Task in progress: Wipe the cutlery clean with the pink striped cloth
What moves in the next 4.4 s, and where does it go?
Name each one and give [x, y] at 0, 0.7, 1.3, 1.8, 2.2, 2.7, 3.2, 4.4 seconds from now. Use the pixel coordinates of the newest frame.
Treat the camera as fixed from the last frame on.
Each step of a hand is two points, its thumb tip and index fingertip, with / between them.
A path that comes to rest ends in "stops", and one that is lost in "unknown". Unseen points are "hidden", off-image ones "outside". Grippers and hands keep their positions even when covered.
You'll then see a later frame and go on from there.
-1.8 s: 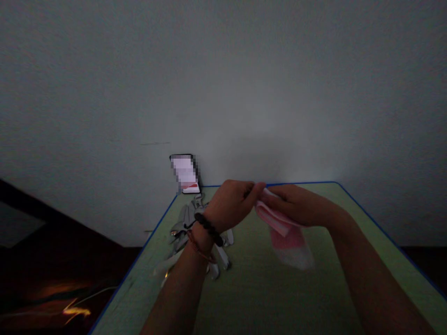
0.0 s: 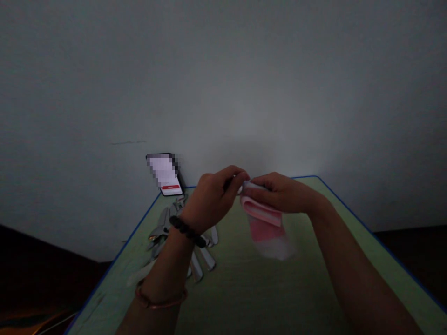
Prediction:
pink striped cloth: [266, 223] [269, 221] [274, 224] [263, 222] [269, 217] [272, 216] [270, 221] [271, 223]
left hand: [247, 177]/[247, 180] [230, 198]/[235, 185] [240, 198]/[234, 209] [239, 194]/[233, 201] [227, 186]/[230, 181] [239, 196]/[236, 189] [243, 196]/[242, 188] [246, 195]/[246, 187]
right hand: [246, 194]/[249, 203] [251, 196]/[256, 204] [249, 202]/[258, 209] [246, 201]/[253, 206] [254, 191]/[261, 201] [252, 191]/[261, 200] [250, 198]/[257, 203] [249, 198]/[255, 203]

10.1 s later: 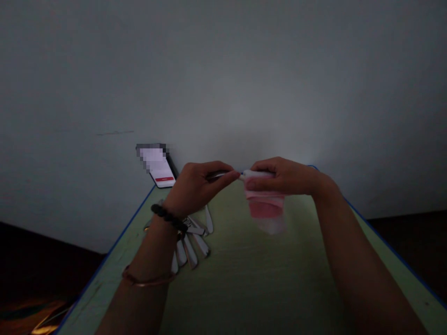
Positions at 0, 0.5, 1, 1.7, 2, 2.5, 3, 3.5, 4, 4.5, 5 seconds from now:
pink striped cloth: [265, 204] [263, 204] [267, 200] [260, 205] [266, 199] [262, 203] [257, 208] [257, 210] [255, 198] [255, 195] [254, 193]
white-handled fork: [240, 175] [242, 175] [233, 177] [235, 179] [230, 177] [234, 177] [234, 177] [237, 181] [239, 164] [242, 159] [241, 154]
left hand: [239, 175]/[236, 177] [246, 176]/[241, 179] [226, 174]/[223, 187] [237, 177]/[230, 192] [223, 172]/[221, 186] [231, 172]/[228, 184] [234, 176]/[229, 186] [238, 180]/[230, 191] [216, 159]/[216, 161] [220, 158]/[215, 154] [219, 151]/[214, 145]
right hand: [249, 187]/[251, 188] [246, 187]/[250, 188] [253, 182]/[256, 186] [245, 188]/[250, 192] [253, 181]/[256, 185] [246, 187]/[251, 190] [239, 190]/[243, 193] [239, 195]/[242, 194] [241, 177]/[248, 182] [242, 172]/[248, 178] [239, 167]/[248, 175]

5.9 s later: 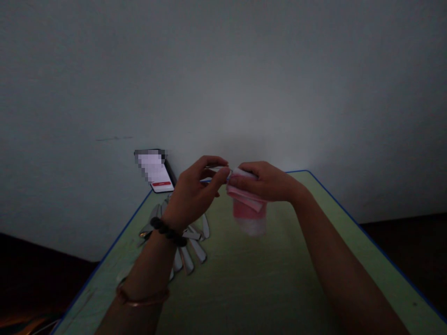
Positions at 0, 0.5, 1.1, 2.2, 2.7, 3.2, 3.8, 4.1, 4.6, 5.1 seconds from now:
pink striped cloth: [249, 203] [251, 205] [255, 208] [250, 192] [246, 166] [240, 165] [234, 163] [233, 164] [231, 166] [242, 177]
white-handled fork: [233, 171] [235, 173] [230, 176] [223, 164] [202, 167] [227, 186] [229, 182] [230, 182] [234, 183] [237, 184]
left hand: [230, 172]/[228, 166] [227, 173]/[226, 171] [217, 167]/[217, 167] [225, 168]/[224, 170] [202, 155]/[206, 163] [232, 180]/[241, 185] [237, 183]/[234, 194] [239, 180]/[242, 192] [244, 178]/[242, 192] [242, 183]/[240, 195]
right hand: [232, 182]/[239, 187] [236, 183]/[246, 191] [236, 183]/[246, 194] [240, 170]/[249, 183] [261, 142]/[250, 160] unknown

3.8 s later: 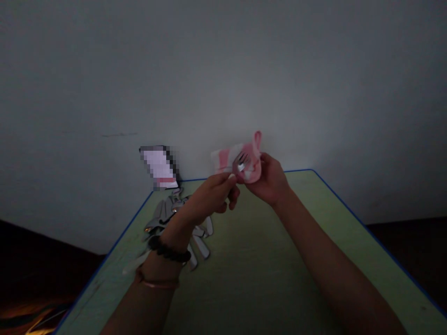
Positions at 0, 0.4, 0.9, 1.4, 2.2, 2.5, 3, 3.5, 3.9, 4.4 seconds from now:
pink striped cloth: [239, 160] [237, 161] [235, 163] [246, 175] [260, 191] [260, 191] [260, 191] [260, 191] [260, 191] [257, 191]
white-handled fork: [234, 178] [235, 179] [238, 180] [241, 181] [259, 187] [307, 178] [315, 180] [317, 180] [319, 184] [319, 184]
left hand: [242, 180]/[239, 190] [245, 176]/[247, 189] [249, 175]/[247, 189] [247, 180]/[245, 192] [265, 192]/[267, 206] [277, 211]/[279, 213] [271, 218]/[275, 203] [271, 217]/[274, 203] [267, 212]/[271, 201] [250, 207]/[255, 198]

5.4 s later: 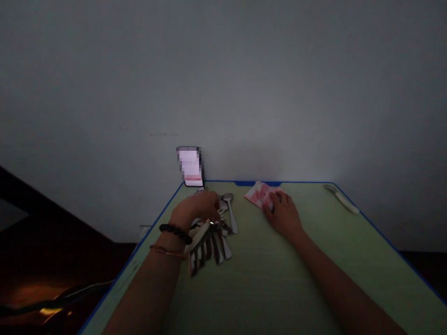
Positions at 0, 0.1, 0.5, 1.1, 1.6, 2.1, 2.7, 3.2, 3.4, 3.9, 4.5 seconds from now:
pink striped cloth: [261, 195] [261, 195] [268, 194] [275, 189] [296, 181] [269, 202] [271, 201] [268, 203] [271, 208] [283, 216] [276, 200]
white-handled fork: [204, 228] [208, 222] [238, 210] [251, 223] [271, 212] [259, 212] [259, 210] [261, 208] [261, 210] [264, 205] [265, 208]
left hand: [217, 219]/[214, 219] [222, 210]/[218, 211] [256, 196]/[252, 201] [258, 231]/[258, 227] [273, 216]/[274, 213] [266, 211]/[263, 213] [268, 213]/[266, 208] [267, 212]/[265, 207] [266, 212]/[264, 208] [271, 210]/[269, 207] [272, 213]/[272, 207]
right hand: [268, 205]/[270, 195] [268, 204]/[270, 195] [275, 203]/[276, 194] [285, 195]/[284, 190] [299, 190]/[294, 186] [276, 201]/[273, 191] [292, 190]/[290, 188] [277, 210]/[274, 205] [281, 202]/[278, 200] [291, 193]/[287, 193] [289, 197]/[289, 191]

